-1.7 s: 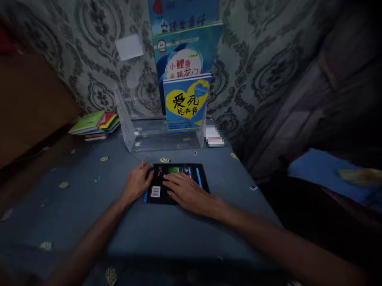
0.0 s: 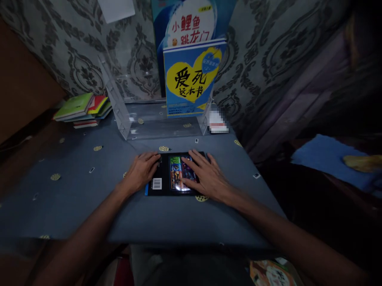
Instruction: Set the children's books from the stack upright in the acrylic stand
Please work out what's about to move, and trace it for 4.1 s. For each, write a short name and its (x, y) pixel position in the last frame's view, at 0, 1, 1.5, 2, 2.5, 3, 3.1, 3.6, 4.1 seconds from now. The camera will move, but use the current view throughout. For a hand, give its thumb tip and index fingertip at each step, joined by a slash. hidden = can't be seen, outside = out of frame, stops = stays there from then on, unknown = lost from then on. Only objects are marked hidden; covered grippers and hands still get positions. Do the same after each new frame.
blue children's book with Earth cover and black back: (177, 173) (199, 177) (199, 175) (198, 177) (200, 177) (199, 178) (198, 175) stops
left hand: (157, 163)/(162, 157) (174, 160)/(177, 156) (175, 159)/(178, 153) (178, 159)/(178, 154) (182, 159)/(182, 151) (202, 155)/(202, 146) (204, 154)/(205, 145) (203, 152)/(206, 145) (207, 164)/(212, 158)
right hand: (182, 178)/(181, 159) (200, 159)/(195, 155) (186, 169)/(182, 155) (196, 159)/(196, 148) (197, 159)/(194, 148) (206, 153)/(203, 138) (209, 152)/(206, 135) (213, 150)/(212, 129) (213, 150)/(204, 138)

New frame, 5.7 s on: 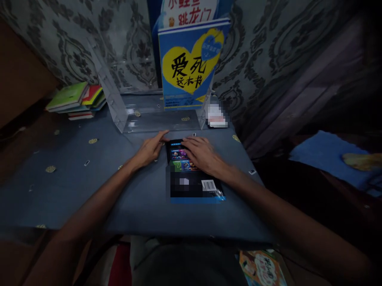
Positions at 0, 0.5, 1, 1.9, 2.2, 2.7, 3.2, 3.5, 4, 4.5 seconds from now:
blue children's book with Earth cover and black back: (191, 168) (189, 167) (191, 168) (194, 170) (194, 167) (192, 170) (189, 179) (188, 180) (188, 186) (198, 158)
left hand: (161, 143)/(170, 131) (162, 145)/(170, 136) (163, 147)/(171, 139) (174, 153)/(174, 146) (182, 154)/(177, 142) (180, 145)/(170, 142) (179, 150)/(173, 147) (179, 153)/(170, 151) (180, 159)/(178, 151) (181, 133)/(177, 129)
right hand: (184, 149)/(177, 145) (171, 174)/(160, 170) (178, 216)/(158, 208) (220, 225)/(203, 217) (216, 203)/(209, 194) (211, 201)/(206, 192) (204, 186)/(209, 174) (204, 186)/(207, 174) (199, 186)/(204, 172) (224, 174)/(221, 166)

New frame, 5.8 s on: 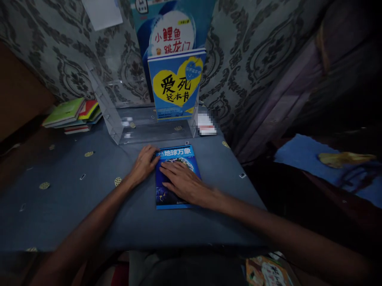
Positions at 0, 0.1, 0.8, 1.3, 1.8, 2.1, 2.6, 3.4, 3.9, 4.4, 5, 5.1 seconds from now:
left hand: (158, 156)/(161, 152) (158, 156)/(161, 152) (159, 156)/(163, 152) (184, 162)/(189, 154) (196, 196)/(207, 191) (198, 212)/(213, 209) (200, 214)/(195, 198) (161, 195)/(166, 175) (164, 186)/(164, 173) (165, 167)/(163, 160) (164, 155)/(163, 152) (165, 155)/(164, 153)
right hand: (162, 183)/(157, 170) (161, 181)/(158, 166) (191, 153)/(184, 146) (193, 150)/(186, 138) (191, 152)/(185, 141) (189, 154)/(183, 143) (193, 184)/(186, 168) (168, 222)/(159, 199) (198, 201)/(191, 178) (181, 156)/(178, 146) (183, 156)/(182, 145) (184, 156)/(184, 143)

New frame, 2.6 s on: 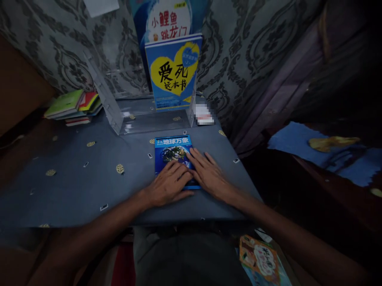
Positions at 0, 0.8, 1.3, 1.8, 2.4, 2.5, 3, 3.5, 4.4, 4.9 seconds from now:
blue children's book with Earth cover and black back: (176, 162) (177, 162) (176, 159) (178, 161) (178, 159) (178, 158) (176, 154) (177, 154) (180, 157) (180, 158)
left hand: (195, 193)/(192, 180) (160, 178)/(165, 161) (163, 171)/(163, 160) (164, 155)/(162, 148) (163, 143)/(162, 141) (164, 143)/(163, 141) (157, 134)/(160, 138) (157, 137)/(161, 139) (171, 144)/(173, 138) (184, 140)/(188, 132)
right hand: (190, 169)/(184, 155) (166, 201)/(158, 181) (194, 183)/(188, 163) (180, 144)/(177, 136) (181, 144)/(180, 134) (182, 144)/(182, 132) (187, 133)/(185, 138) (187, 133)/(186, 139) (188, 140)/(187, 137) unknown

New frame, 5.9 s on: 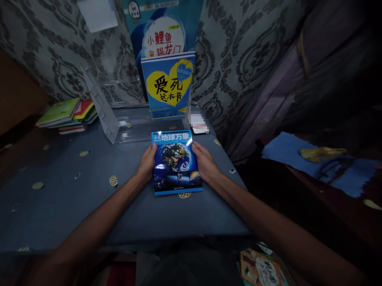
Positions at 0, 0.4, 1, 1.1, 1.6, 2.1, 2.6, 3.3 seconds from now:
blue children's book with Earth cover and black back: (175, 162) (175, 162) (174, 160) (174, 161) (172, 159) (170, 158) (167, 155) (168, 151)
left hand: (156, 140)/(162, 143) (154, 137)/(163, 141) (152, 138)/(160, 142) (153, 139)/(160, 142) (151, 137)/(158, 141) (149, 134)/(159, 140) (145, 130)/(155, 137) (157, 159)/(155, 149)
right hand: (188, 143)/(186, 142) (187, 142)/(186, 141) (188, 140)/(186, 138) (189, 140)/(186, 137) (185, 142)/(180, 141) (182, 147)/(178, 146) (180, 151)/(175, 145) (185, 154)/(185, 154)

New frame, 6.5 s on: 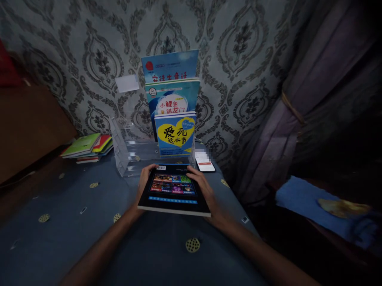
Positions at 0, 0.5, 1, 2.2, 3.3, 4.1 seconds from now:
blue children's book with Earth cover and black back: (174, 188) (173, 188) (175, 179) (175, 159) (176, 155) (177, 153)
right hand: (189, 192)/(185, 176) (189, 195)/(184, 178) (188, 183)/(184, 169) (192, 162)/(191, 159) (192, 156)/(190, 151) (192, 155)/(191, 150)

